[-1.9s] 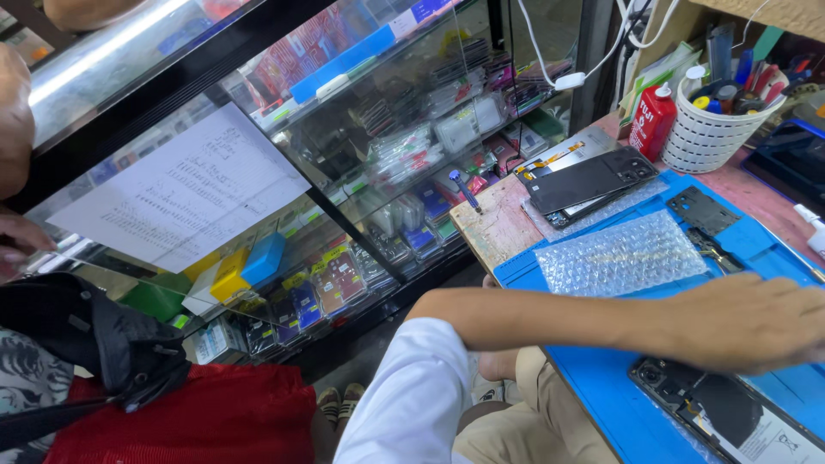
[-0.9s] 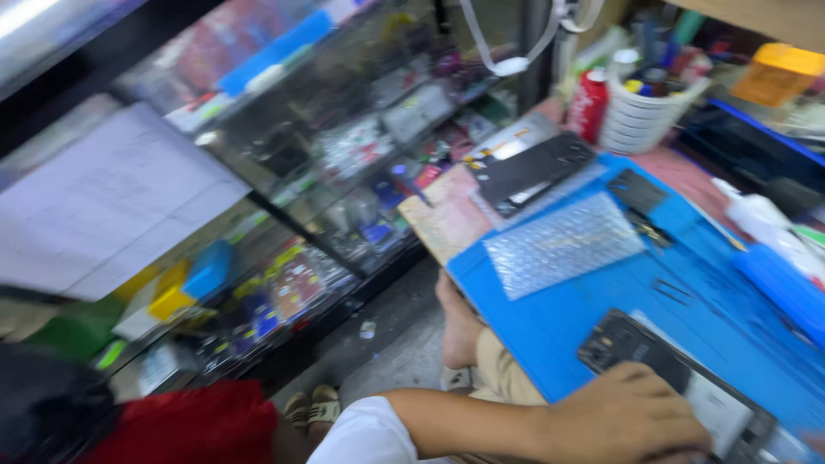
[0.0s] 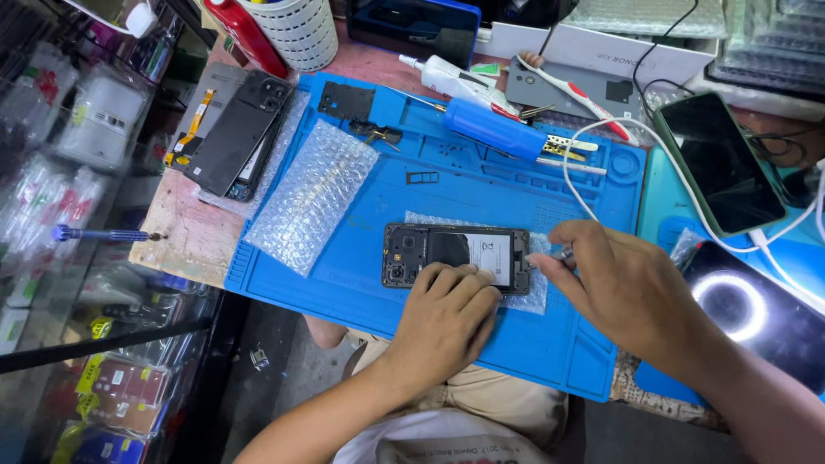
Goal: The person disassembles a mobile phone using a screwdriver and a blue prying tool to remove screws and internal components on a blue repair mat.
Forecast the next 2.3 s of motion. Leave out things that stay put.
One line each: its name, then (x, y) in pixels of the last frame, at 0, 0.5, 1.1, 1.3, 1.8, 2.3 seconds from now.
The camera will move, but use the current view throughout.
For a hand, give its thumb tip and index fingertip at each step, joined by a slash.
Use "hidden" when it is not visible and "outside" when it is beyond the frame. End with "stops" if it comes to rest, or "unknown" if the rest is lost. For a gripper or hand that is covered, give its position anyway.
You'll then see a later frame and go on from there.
silver precision screwdriver with red cap: (563, 256) (562, 266) (608, 269) (606, 272) (586, 279) (555, 282)
left hand: (491, 314)/(495, 295) (491, 306)/(490, 292) (480, 244)/(486, 247) (479, 246)/(484, 248) (480, 264)/(483, 263) (506, 308)/(531, 284)
right hand: (540, 273)/(560, 242) (543, 275)/(565, 248) (594, 280)/(657, 265) (593, 283)/(646, 263) (582, 294)/(604, 263) (549, 299)/(566, 269)

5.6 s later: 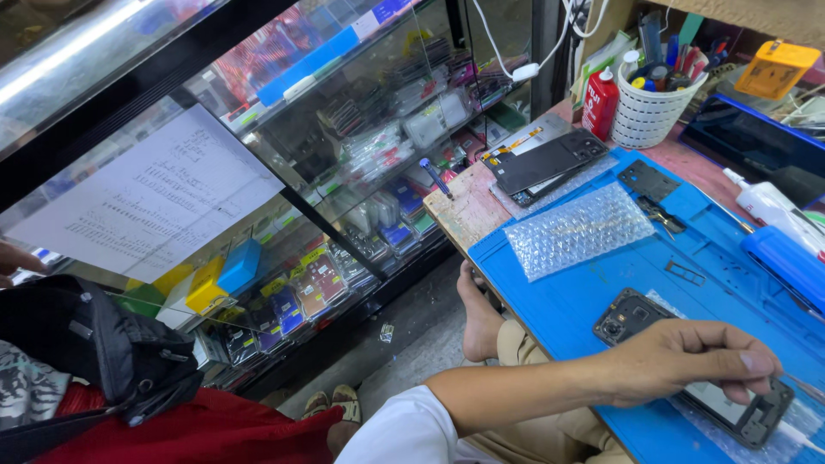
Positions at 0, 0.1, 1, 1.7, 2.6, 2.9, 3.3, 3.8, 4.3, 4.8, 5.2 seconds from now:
opened black phone with exposed battery: (693, 367) (693, 367) (711, 350) (728, 347) (725, 356) (724, 356) (727, 356) (748, 353) (732, 356) (740, 352) (734, 358)
silver precision screwdriver with red cap: hidden (809, 395) outside hidden outside outside outside hidden hidden hidden (800, 296)
left hand: (740, 363)/(751, 376) (735, 362)/(746, 374) (729, 426)/(784, 425) (715, 396)/(773, 343) (683, 390)/(716, 299) (681, 388)/(715, 299) (686, 390)/(722, 300) (749, 260)/(745, 252) (699, 296)/(697, 287) (680, 340)/(683, 332) (676, 259)/(688, 283)

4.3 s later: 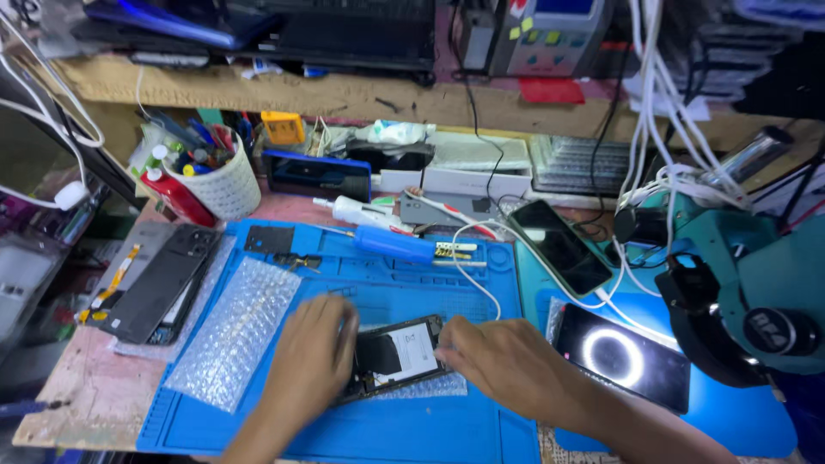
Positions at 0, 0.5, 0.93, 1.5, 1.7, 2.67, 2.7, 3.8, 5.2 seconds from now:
silver precision screwdriver with red cap: hidden hidden (368, 314) (380, 320) (388, 322) (394, 319) (393, 320) (380, 316) hidden
left hand: (351, 324)/(346, 318) (368, 360)/(367, 352) (311, 317)/(332, 327) (307, 325)/(325, 328) (316, 330)/(332, 332) (345, 347)/(353, 343) (352, 352)/(358, 344) (349, 358)/(339, 312) (328, 306)/(321, 314)
right hand: (444, 363)/(450, 344) (442, 344)/(463, 328) (364, 321)/(384, 302) (379, 331)/(400, 309) (387, 330)/(407, 309) (386, 324)/(405, 297) (386, 326)/(403, 297) (369, 325)/(363, 287) (363, 327)/(361, 295)

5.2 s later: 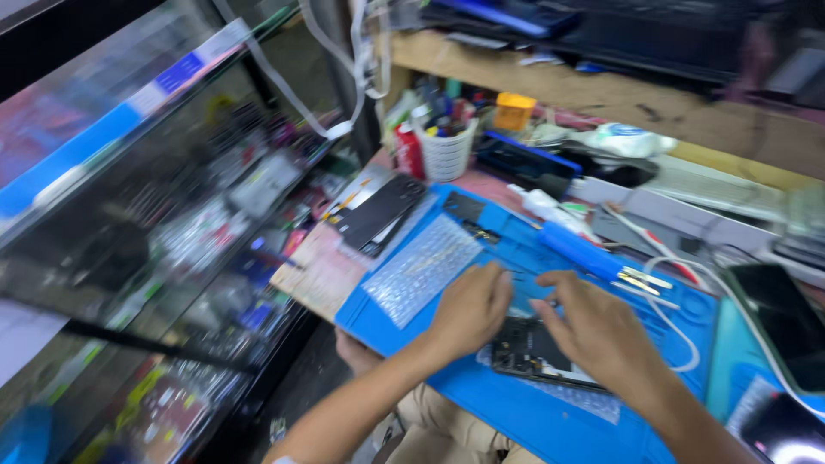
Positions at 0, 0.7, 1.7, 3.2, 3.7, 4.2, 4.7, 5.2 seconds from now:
silver precision screwdriver with red cap: hidden (542, 303) (556, 307) (556, 327) (555, 326) (554, 325) (553, 324) (541, 322)
left hand: (509, 280)/(498, 285) (477, 291)/(485, 298) (481, 298)/(491, 303) (507, 314)/(515, 288) (537, 257)/(546, 252) (535, 256)/(540, 253) (533, 259)/(527, 259) (543, 257)/(536, 243)
right hand: (539, 311)/(546, 282) (547, 308)/(569, 300) (551, 317)/(575, 304) (547, 339)/(553, 318) (548, 353)/(548, 323) (548, 353)/(542, 323) (539, 332)/(553, 302) (536, 338)/(539, 309)

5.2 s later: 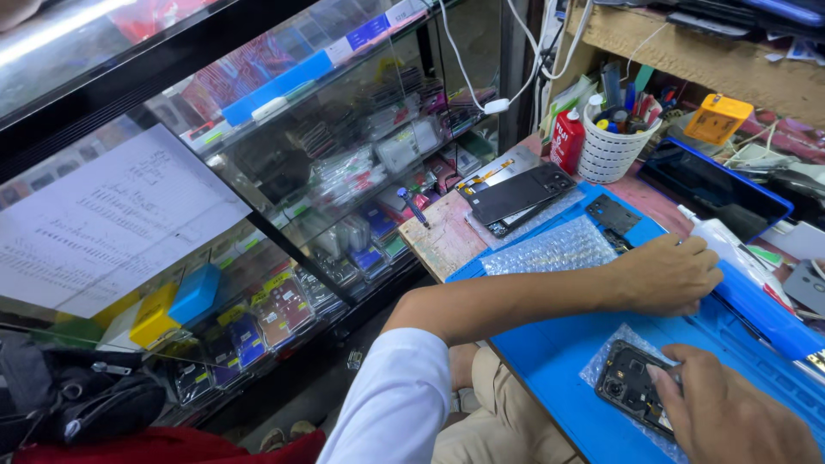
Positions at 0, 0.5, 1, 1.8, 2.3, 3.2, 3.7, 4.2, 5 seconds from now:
opened black phone with exposed battery: (651, 396) (651, 396) (651, 396) (651, 396) (651, 396) (687, 419) (678, 416) stops
silver precision screwdriver with red cap: (673, 371) (690, 372) (753, 370) (762, 366) (728, 365) (663, 342) hidden hidden hidden
left hand: (699, 302)/(696, 284) (644, 318)/(633, 324) (639, 311)/(649, 325) (642, 310)/(649, 329) (637, 341)/(641, 344) (615, 359)/(639, 311) (630, 296)/(639, 284) (694, 304)/(701, 301) (677, 279)/(680, 265)
right hand: (660, 386)/(675, 357) (669, 371)/(690, 350) (750, 371)/(822, 381) (741, 364)/(815, 377) (708, 374)/(757, 361) (665, 347)/(688, 327) (648, 357)/(661, 335) (627, 360)/(636, 330) (655, 337)/(676, 322)

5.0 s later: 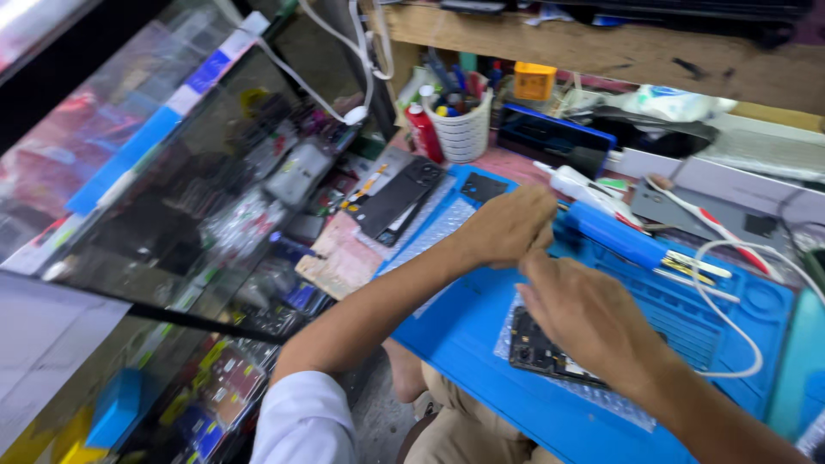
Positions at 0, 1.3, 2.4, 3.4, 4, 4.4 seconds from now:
opened black phone with exposed battery: (567, 354) (567, 354) (567, 354) (581, 344) (590, 355) (585, 355)
silver precision screwdriver with red cap: hidden (558, 263) (545, 273) (528, 280) (532, 291) hidden
left hand: (544, 229)/(543, 216) (505, 257)/(513, 259) (510, 293)/(519, 286) (502, 320)/(520, 291) (522, 330)/(511, 271) (524, 333)/(512, 273)
right hand: (524, 295)/(535, 276) (538, 266)/(555, 254) (552, 280)/(568, 257) (523, 288)/(529, 263) (527, 291)/(534, 261) (527, 290)/(532, 253)

